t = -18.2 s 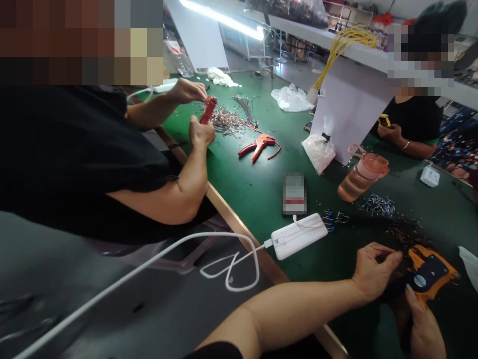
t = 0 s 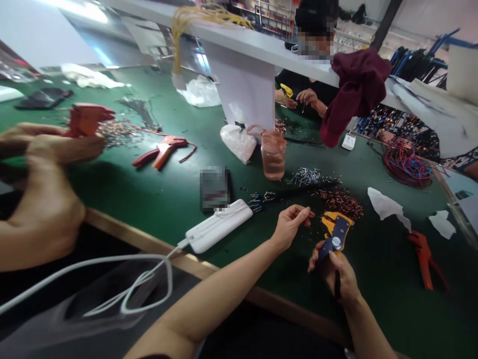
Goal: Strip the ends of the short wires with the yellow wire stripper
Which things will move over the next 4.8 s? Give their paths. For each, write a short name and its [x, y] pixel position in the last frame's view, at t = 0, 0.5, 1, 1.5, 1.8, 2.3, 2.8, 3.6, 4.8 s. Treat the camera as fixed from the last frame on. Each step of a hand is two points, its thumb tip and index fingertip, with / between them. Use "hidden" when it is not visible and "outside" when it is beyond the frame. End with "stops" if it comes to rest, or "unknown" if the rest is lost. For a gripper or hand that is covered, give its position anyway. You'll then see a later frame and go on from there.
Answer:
short thin wires: [305, 213] [307, 214] [307, 217] [303, 211] [304, 214] [311, 225] [316, 232] [305, 215] [307, 217]
left hand: [313, 208]/[310, 216] [314, 211]/[311, 219] [315, 213]/[311, 221] [312, 207]/[309, 215] [314, 212]/[310, 217] [323, 224]/[319, 230] [327, 232]/[323, 237] [311, 206]/[311, 216] [317, 214]/[312, 219]
right hand: [330, 252]/[318, 248] [328, 257]/[313, 253] [325, 255]/[317, 261] [329, 248]/[323, 243] [322, 249]/[320, 242] [322, 246]/[319, 244] [324, 244]/[320, 257] [328, 252]/[316, 251] [330, 248]/[322, 259]

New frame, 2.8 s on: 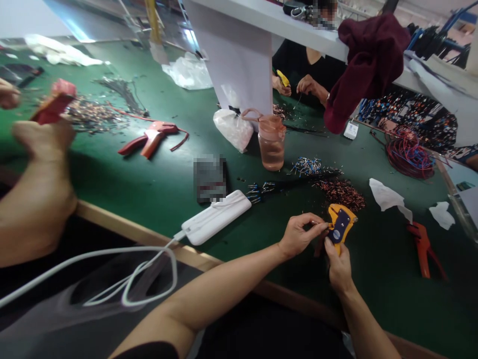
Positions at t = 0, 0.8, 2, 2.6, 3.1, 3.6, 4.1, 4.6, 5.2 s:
short thin wires: [317, 224] [306, 207] [308, 209] [305, 205] [312, 216] [313, 219] [317, 227] [317, 225] [313, 221]
left hand: [329, 225]/[324, 229] [312, 198]/[312, 208] [319, 207]/[313, 211] [315, 203]/[309, 208] [325, 217]/[319, 220] [326, 219]/[320, 223] [330, 227]/[326, 232] [329, 227]/[326, 232] [326, 221]/[322, 226]
right hand: [326, 237]/[321, 249] [330, 245]/[317, 243] [331, 241]/[323, 251] [332, 238]/[326, 233] [326, 238]/[321, 235] [326, 237]/[323, 233] [325, 237]/[322, 246] [329, 237]/[327, 254] [328, 240]/[320, 245]

